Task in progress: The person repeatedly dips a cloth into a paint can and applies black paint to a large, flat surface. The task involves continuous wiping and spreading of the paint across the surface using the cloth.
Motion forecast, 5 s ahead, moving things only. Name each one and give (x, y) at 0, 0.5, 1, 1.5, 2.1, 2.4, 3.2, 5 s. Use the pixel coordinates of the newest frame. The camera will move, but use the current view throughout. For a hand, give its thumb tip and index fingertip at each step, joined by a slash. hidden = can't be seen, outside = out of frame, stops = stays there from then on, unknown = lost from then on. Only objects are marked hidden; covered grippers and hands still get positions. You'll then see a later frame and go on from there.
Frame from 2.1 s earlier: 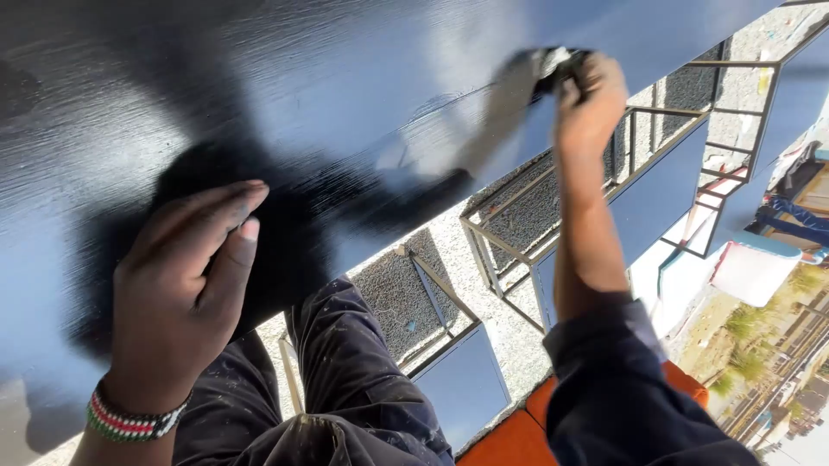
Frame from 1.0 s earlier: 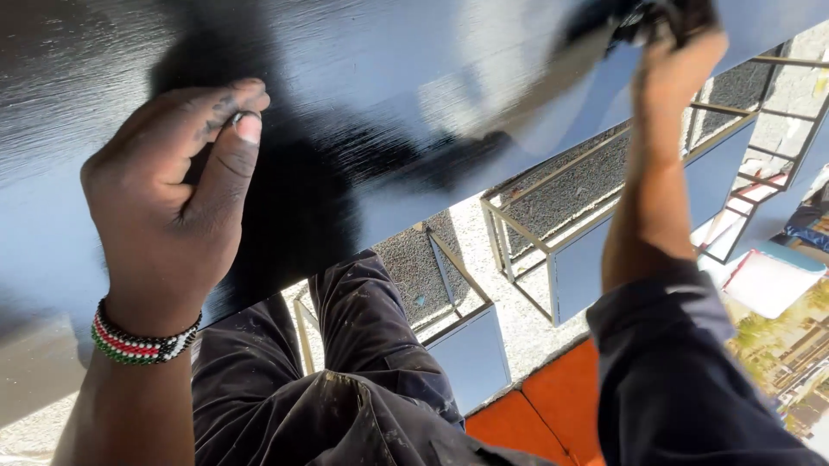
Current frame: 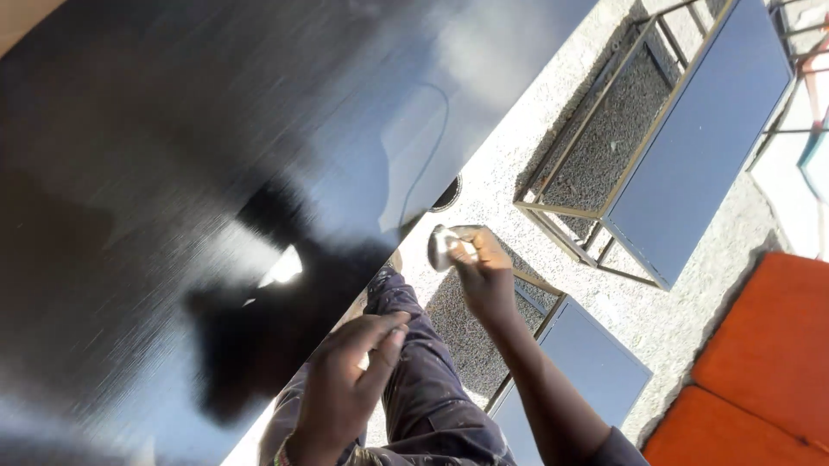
paint-stained white cloth: (442, 247) (446, 215) (419, 187) (416, 194) (427, 200) (526, 197) (496, 111) hidden
left hand: (398, 335)/(408, 320) (450, 238)/(441, 227) (443, 226)/(430, 205) (432, 222)/(419, 209) (436, 226)/(424, 216) (497, 234)/(495, 232) (440, 130)/(441, 133) (407, 120)/(413, 121)
right hand: (456, 252)/(451, 246) (444, 213)/(451, 212) (421, 185)/(421, 194) (427, 192)/(425, 193) (427, 196)/(427, 195) (524, 193)/(525, 190) (484, 112)/(483, 113) unknown

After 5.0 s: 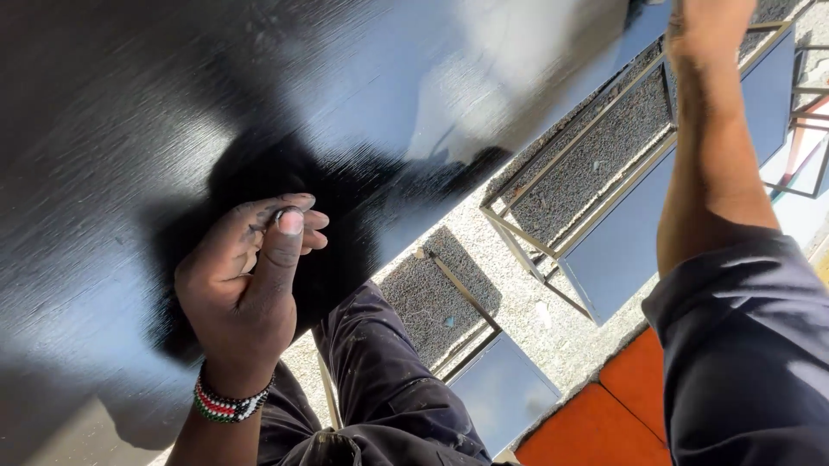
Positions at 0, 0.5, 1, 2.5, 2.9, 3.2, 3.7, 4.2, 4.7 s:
paint-stained white cloth: hidden (402, 129) hidden (513, 142) (418, 227) (368, 178) (355, 174) (352, 188) (349, 182)
left hand: (286, 215)/(305, 202) (270, 225)/(291, 212) (278, 223)/(301, 210) (445, 254)/(441, 243) (400, 258)/(394, 241) (381, 248)/(369, 218) (372, 236)/(356, 211) (350, 227)/(335, 214) (346, 231)/(334, 220)

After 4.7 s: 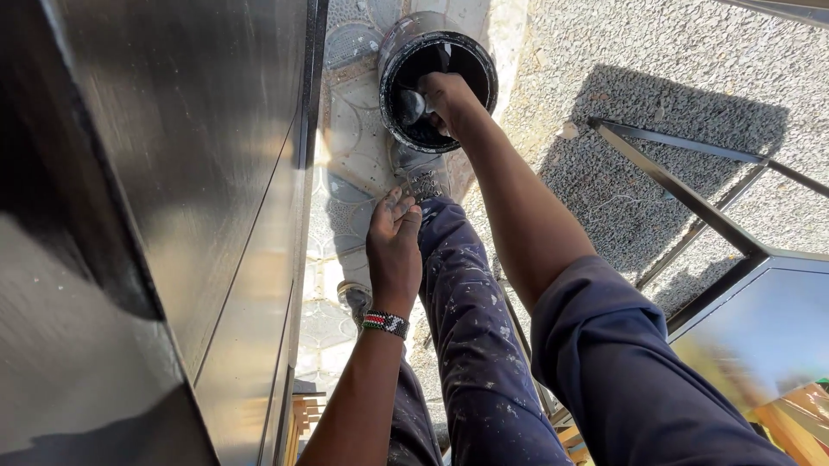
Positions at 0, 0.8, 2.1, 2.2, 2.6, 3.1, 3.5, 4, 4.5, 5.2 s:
paint-stained white cloth: (413, 106) (536, 150) outside outside hidden (136, 427) outside outside outside outside
left hand: (413, 210)/(401, 190) (481, 264)/(491, 240) outside outside outside outside outside outside outside outside
right hand: (423, 92)/(423, 100) (546, 141)/(508, 129) outside outside unknown

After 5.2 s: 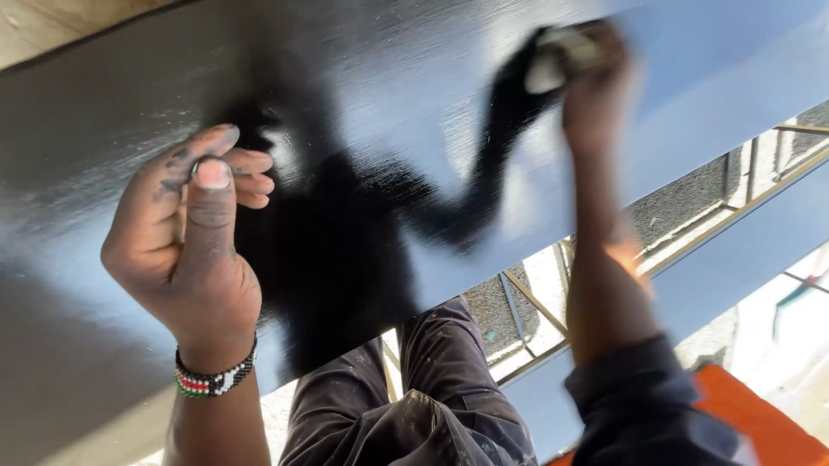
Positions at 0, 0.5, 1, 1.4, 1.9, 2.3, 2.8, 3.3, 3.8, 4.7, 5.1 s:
paint-stained white cloth: (560, 57) (444, 250) (542, 208) (519, 191) (462, 229) (425, 255) (415, 216) (409, 220) (401, 232) (410, 230) (489, 281)
open can of black paint: hidden hidden (513, 179) (507, 187) (459, 218) (434, 237) stops
left hand: (210, 165)/(224, 139) (421, 305)/(434, 306) (484, 265)/(469, 272) (486, 184)/(472, 175) (444, 223)/(414, 212) (412, 266)/(392, 252) (433, 278)/(415, 256) (425, 278)/(408, 257) (411, 269)/(394, 251) (407, 275)/(392, 261) (449, 310)/(452, 311)
right hand: (550, 52)/(551, 47) (463, 247)/(451, 243) (546, 218)/(554, 216) (523, 192)/(523, 201) (469, 232)/(465, 234) (428, 257)/(431, 257) (413, 220)/(415, 220) (414, 225)/(411, 226) (409, 231)/(409, 231) (418, 225)/(418, 229) (503, 287)/(486, 279)

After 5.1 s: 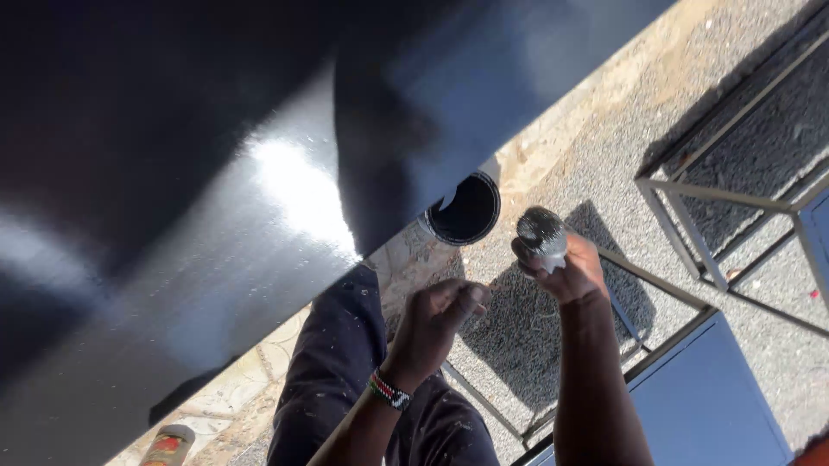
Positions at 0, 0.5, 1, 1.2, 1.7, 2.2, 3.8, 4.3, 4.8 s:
paint-stained white cloth: (541, 238) outside outside outside outside outside outside outside outside
left hand: (476, 287)/(487, 290) outside outside outside outside unknown
right hand: (565, 241)/(537, 238) outside outside outside outside outside outside outside outside

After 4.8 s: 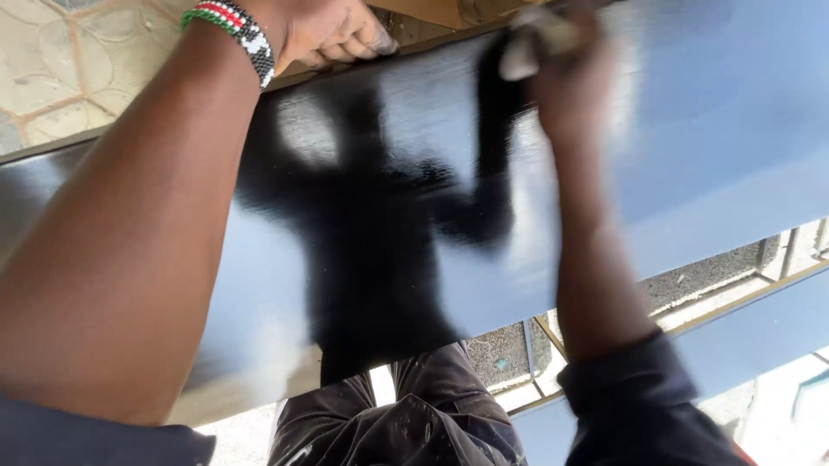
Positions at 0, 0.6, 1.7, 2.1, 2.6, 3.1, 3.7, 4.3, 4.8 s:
paint-stained white cloth: (535, 43) (624, 18) (786, 122) (731, 287) (488, 359) (476, 291) (509, 272) (582, 261) (594, 284)
open can of black paint: hidden hidden hidden hidden (477, 285) (477, 285) (518, 269) (579, 249) (581, 271)
right hand: (531, 36)/(535, 31) (637, 26)/(641, 13) (777, 127)/(768, 125) (737, 285)/(743, 289) (491, 362)/(507, 351) (477, 294)/(477, 287) (513, 272)/(509, 265) (586, 264)/(585, 266) (594, 285)/(596, 286)

